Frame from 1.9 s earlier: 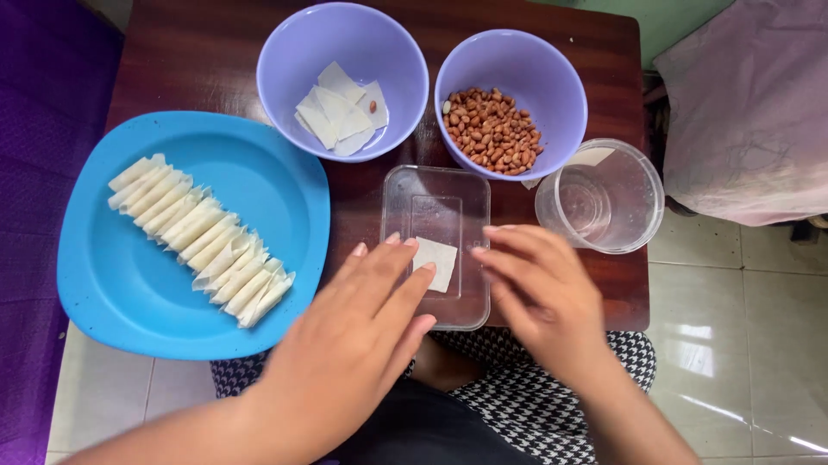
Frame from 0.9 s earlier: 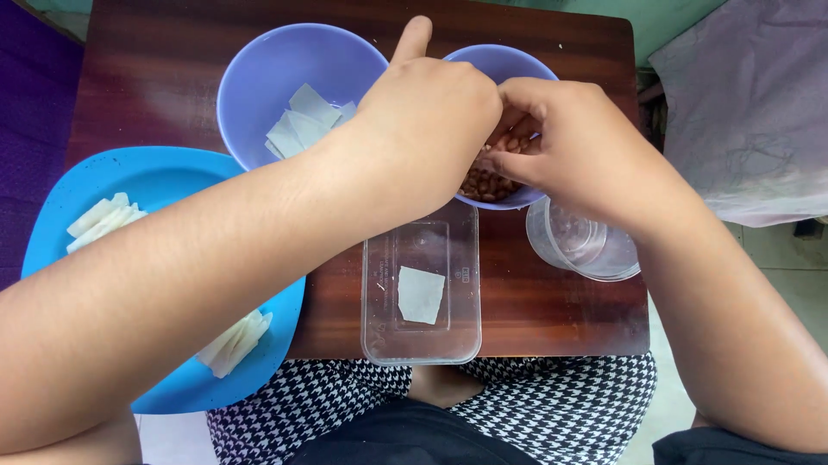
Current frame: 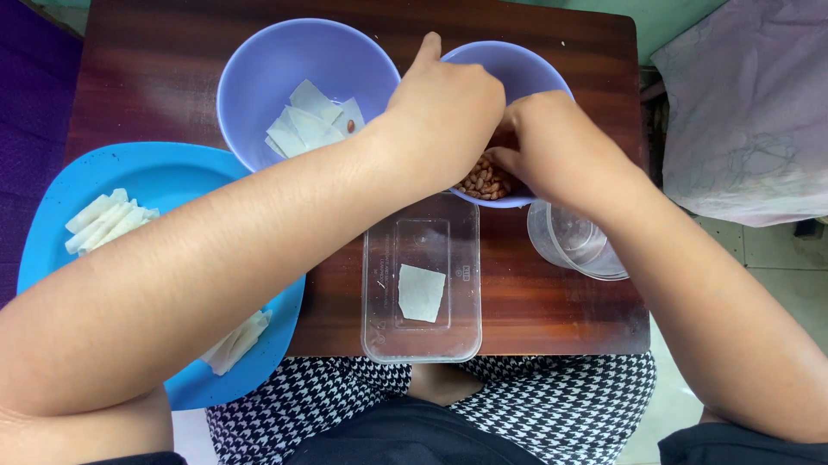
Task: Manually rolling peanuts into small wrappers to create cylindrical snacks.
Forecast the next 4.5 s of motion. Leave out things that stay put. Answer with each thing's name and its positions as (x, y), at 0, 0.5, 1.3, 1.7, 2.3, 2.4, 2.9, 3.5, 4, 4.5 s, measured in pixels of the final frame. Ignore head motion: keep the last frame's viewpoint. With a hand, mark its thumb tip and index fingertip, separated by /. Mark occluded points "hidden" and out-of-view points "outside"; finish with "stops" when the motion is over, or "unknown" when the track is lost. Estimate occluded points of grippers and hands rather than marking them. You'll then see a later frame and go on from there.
small white pastry wrapper: (420, 293) (420, 293) (417, 296) (418, 293) (425, 292) (428, 292) (415, 316) stops
reddish-brown peanut: hidden hidden hidden (423, 299) (425, 302) (431, 303) (486, 217) hidden hidden hidden
left hand: (459, 127)/(461, 138) (452, 123)/(458, 138) (408, 316)/(406, 298) (413, 310)/(412, 294) (415, 303)/(408, 292) (398, 307)/(410, 303) (443, 222)/(458, 229) (389, 258)/(400, 259) (387, 249)/(392, 251) (408, 246)/(409, 242)
right hand: (495, 153)/(480, 158) (509, 144)/(497, 141) (432, 315)/(429, 305) (429, 310)/(426, 299) (427, 311)/(426, 304) (430, 317)/(431, 304) (493, 228)/(490, 210) (426, 267)/(431, 265) (421, 270)/(425, 266) (434, 270)/(431, 263)

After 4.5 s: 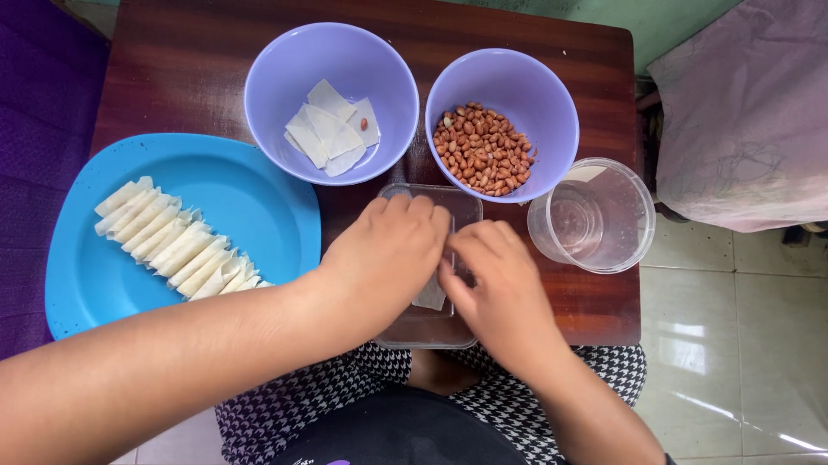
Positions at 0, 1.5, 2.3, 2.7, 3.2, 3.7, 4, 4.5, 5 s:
left hand: (419, 238)/(420, 233) (411, 291)/(426, 263) (412, 293)/(423, 270) (410, 293)/(425, 272) (417, 300)/(413, 298) (417, 296)/(413, 296) (418, 301)/(415, 297) (418, 303)/(417, 300) (420, 309)/(417, 298)
right hand: (444, 260)/(441, 253) (431, 304)/(427, 294) (427, 304)/(422, 291) (427, 304)/(425, 299) (426, 301)/(422, 295) (422, 312)/(423, 295) (422, 314)/(421, 289) (427, 301)/(425, 297) (427, 301)/(425, 295)

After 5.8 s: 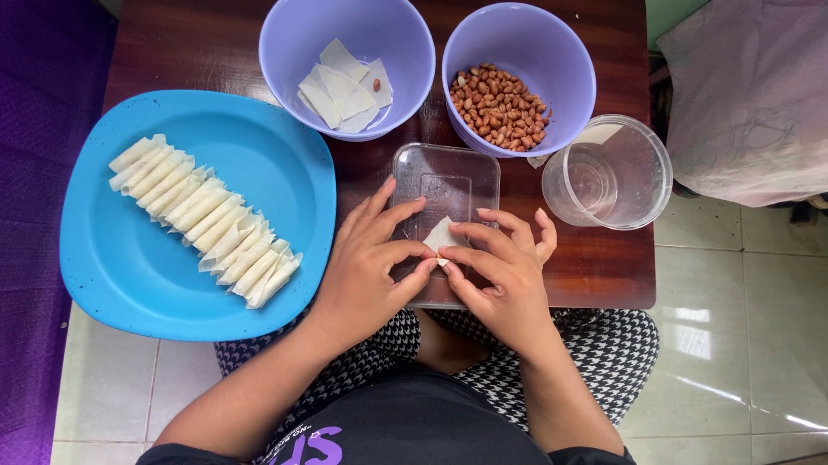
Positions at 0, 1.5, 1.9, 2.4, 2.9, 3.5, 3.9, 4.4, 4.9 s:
left hand: (434, 263)/(430, 261) (439, 263)/(429, 259) (435, 262)/(432, 258) (427, 265)/(441, 242) (430, 266)/(436, 259) (430, 270)/(433, 260) stops

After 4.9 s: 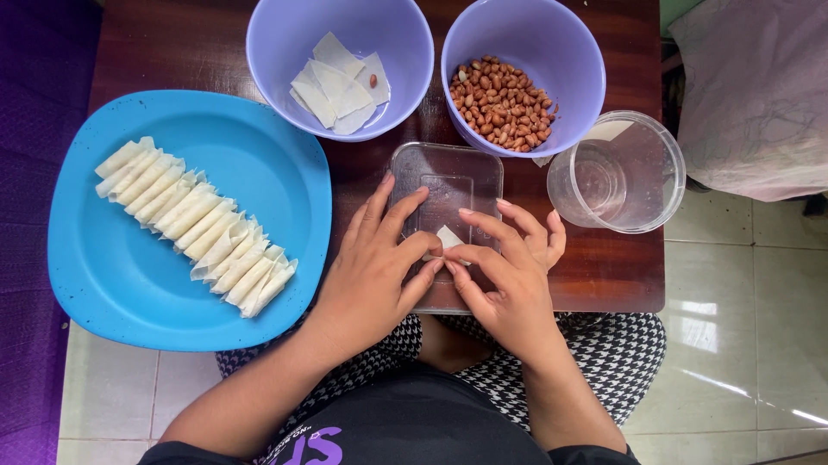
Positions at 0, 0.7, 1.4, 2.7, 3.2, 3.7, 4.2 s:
right hand: (447, 260)/(447, 256) (446, 259)/(444, 251) (443, 264)/(444, 254) (446, 261)/(446, 255) (443, 264)/(445, 258) (446, 261)/(445, 251) (573, 209)/(589, 181)

